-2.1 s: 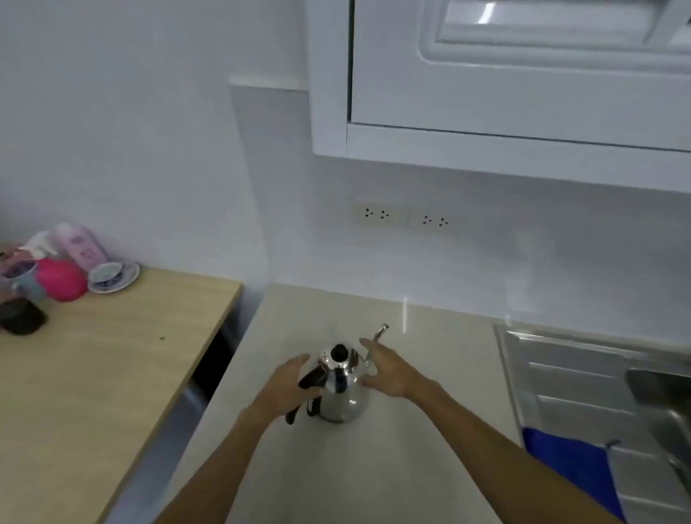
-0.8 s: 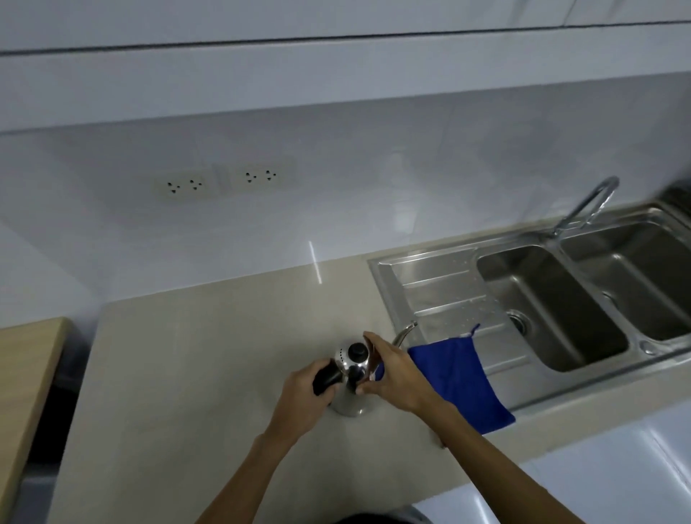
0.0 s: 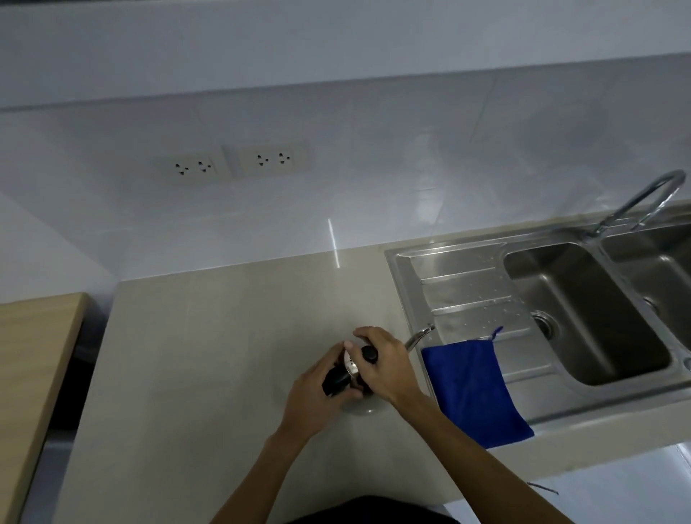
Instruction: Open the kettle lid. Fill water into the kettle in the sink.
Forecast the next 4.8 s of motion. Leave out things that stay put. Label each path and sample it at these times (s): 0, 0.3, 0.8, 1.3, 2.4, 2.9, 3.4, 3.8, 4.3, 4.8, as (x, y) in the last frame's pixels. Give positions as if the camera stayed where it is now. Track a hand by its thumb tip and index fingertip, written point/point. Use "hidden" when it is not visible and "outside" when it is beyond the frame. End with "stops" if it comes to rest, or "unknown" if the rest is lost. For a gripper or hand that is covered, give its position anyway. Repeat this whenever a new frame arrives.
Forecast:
steel gooseneck kettle: (363, 389) (364, 387) (365, 387) (364, 386) (370, 381) (370, 381) (375, 377) (451, 350) (641, 314) (674, 296)
steel kettle lid with black knob: (364, 358) (364, 356) (366, 353) (394, 380) (398, 439) (399, 439) (399, 439) (399, 439) (399, 439) hidden
left hand: (361, 394)/(350, 345) (359, 393)/(347, 343) (365, 392)/(344, 345) (362, 394)/(342, 346) (364, 394)/(343, 347) (336, 362)/(329, 389) (347, 359)/(330, 401) (430, 345)/(415, 380) (608, 287)/(604, 317) (649, 262)/(627, 293)
right hand: (348, 342)/(355, 334) (351, 338)/(354, 335) (354, 335)/(353, 338) (379, 369)/(387, 339) (382, 442)/(398, 395) (370, 406)/(392, 339) (369, 401)/(385, 337) (448, 378)/(468, 309) (647, 332)/(665, 273) (690, 311)/outside

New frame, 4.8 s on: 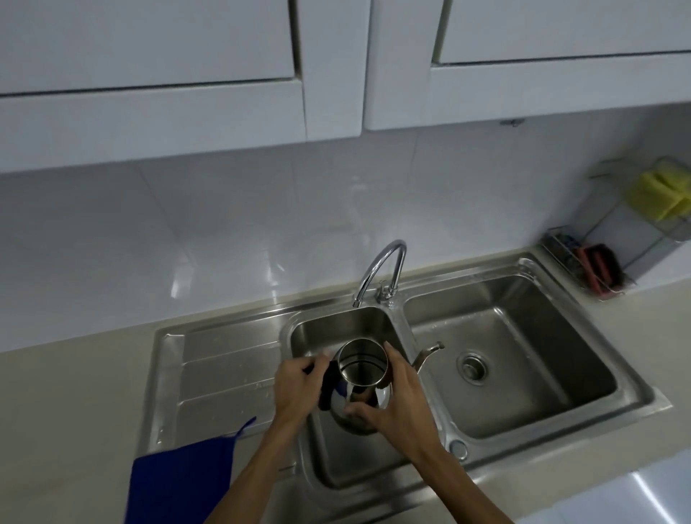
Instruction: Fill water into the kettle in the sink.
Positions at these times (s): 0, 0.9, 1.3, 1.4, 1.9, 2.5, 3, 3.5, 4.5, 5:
steel gooseneck kettle: (361, 387) (354, 373) (354, 352) (351, 345) stops
chrome faucet lever: (380, 291) (381, 291) (382, 289) (383, 289) (373, 281) (367, 273) stops
left hand: (327, 349)/(327, 381) (325, 336)/(323, 358) (322, 325)/(323, 348) (320, 318)/(323, 338) (322, 310)/(324, 330) (322, 304)/(322, 325) (322, 303)/(324, 321) (324, 304)/(324, 326) (325, 313)/(332, 325) (328, 314)/(326, 339)
right hand: (345, 412)/(382, 341) (405, 297)/(388, 274) (402, 295)/(381, 275) (403, 295)/(382, 277) (382, 286)/(372, 276) (380, 274)/(381, 276) (419, 336)/(409, 322) (391, 338)/(387, 337) (381, 322)/(381, 328) (380, 322)/(378, 327)

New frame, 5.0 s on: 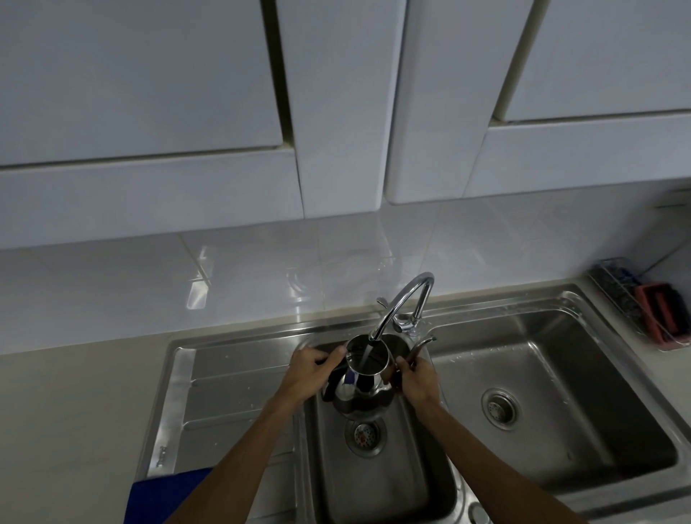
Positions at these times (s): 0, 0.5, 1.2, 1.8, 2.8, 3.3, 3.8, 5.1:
left hand: (341, 349)/(337, 380) (344, 349)/(341, 378) (339, 342)/(338, 364) (331, 347)/(327, 374) (332, 344)/(326, 373) (330, 344)/(324, 372) (327, 348)/(323, 374) (329, 350)/(326, 376)

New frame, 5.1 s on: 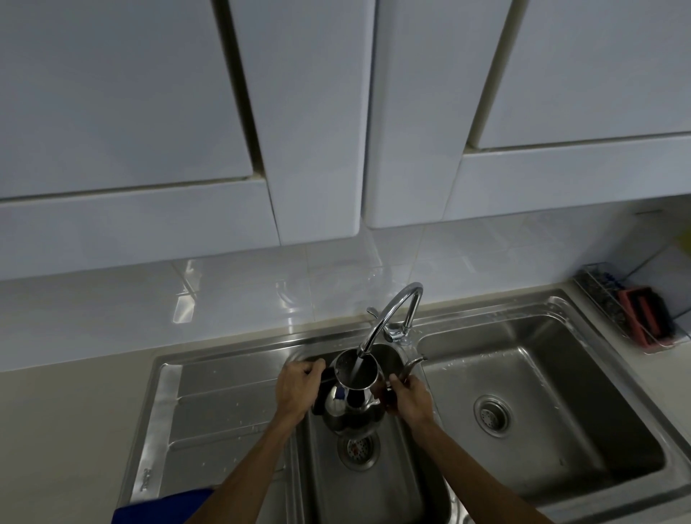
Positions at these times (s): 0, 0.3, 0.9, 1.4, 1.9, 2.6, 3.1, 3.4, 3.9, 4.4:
steel gooseneck kettle: (354, 394) (356, 395) (354, 393) (355, 388) (355, 395) (355, 390) (360, 389) (359, 384) (361, 385) (367, 404)
chrome faucet lever: (376, 314) (376, 314) (376, 314) (376, 314) (376, 314) (376, 314) (368, 319) (377, 323) (393, 329) (390, 329)
left hand: (320, 363)/(316, 390) (323, 360)/(317, 389) (321, 362)/(320, 389) (322, 360)/(320, 386) (320, 363)/(321, 392) (323, 358)/(327, 383) (326, 356)/(329, 381) (323, 351)/(328, 373) (325, 350)/(324, 379) (331, 370)/(332, 401)
right hand: (393, 378)/(390, 378) (392, 377)/(388, 380) (391, 375)/(387, 373) (391, 372)/(387, 371) (390, 375)/(388, 378) (394, 334)/(381, 332) (373, 325)/(365, 304) (372, 322)/(376, 321) (387, 320)/(388, 328) (412, 412)/(410, 393)

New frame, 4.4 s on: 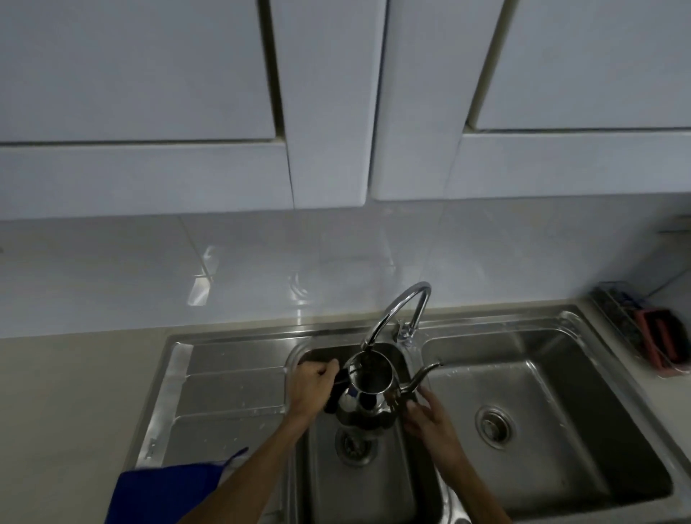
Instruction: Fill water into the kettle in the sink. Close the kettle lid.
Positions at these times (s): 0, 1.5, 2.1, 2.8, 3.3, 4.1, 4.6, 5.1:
steel gooseneck kettle: (367, 395) outside outside outside outside outside outside outside
left hand: (334, 360)/(333, 389) outside outside outside outside outside outside outside
right hand: (411, 409)/(410, 390) (19, 493)/(27, 498) outside outside/(11, 468) outside/(6, 501) outside outside outside

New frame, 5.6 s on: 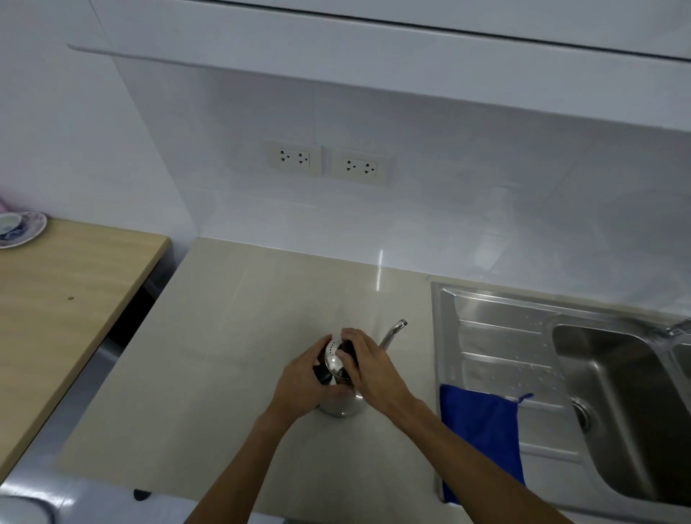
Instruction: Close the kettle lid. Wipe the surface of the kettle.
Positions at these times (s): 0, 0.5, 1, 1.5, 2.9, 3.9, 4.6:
steel gooseneck kettle: (341, 386) (338, 385) (342, 390) (355, 393) (357, 396) (357, 390) (360, 384)
steel kettle lid with black knob: (342, 353) (341, 354) (344, 355) (353, 368) (357, 374) (359, 373) (352, 367)
blue cloth: (483, 435) (483, 435) (483, 435) (475, 448) (374, 405) (384, 399) (378, 397)
left hand: (352, 391)/(338, 340) (359, 391)/(339, 339) (357, 391)/(341, 341) (369, 403)/(352, 368) (369, 359)/(360, 335) (359, 360)/(366, 332) (359, 355)/(367, 325)
right hand: (342, 349)/(341, 333) (340, 352)/(342, 333) (345, 358)/(352, 328) (448, 427)/(475, 402) (390, 385)/(384, 362) (381, 389)/(390, 370) (393, 380)/(387, 361)

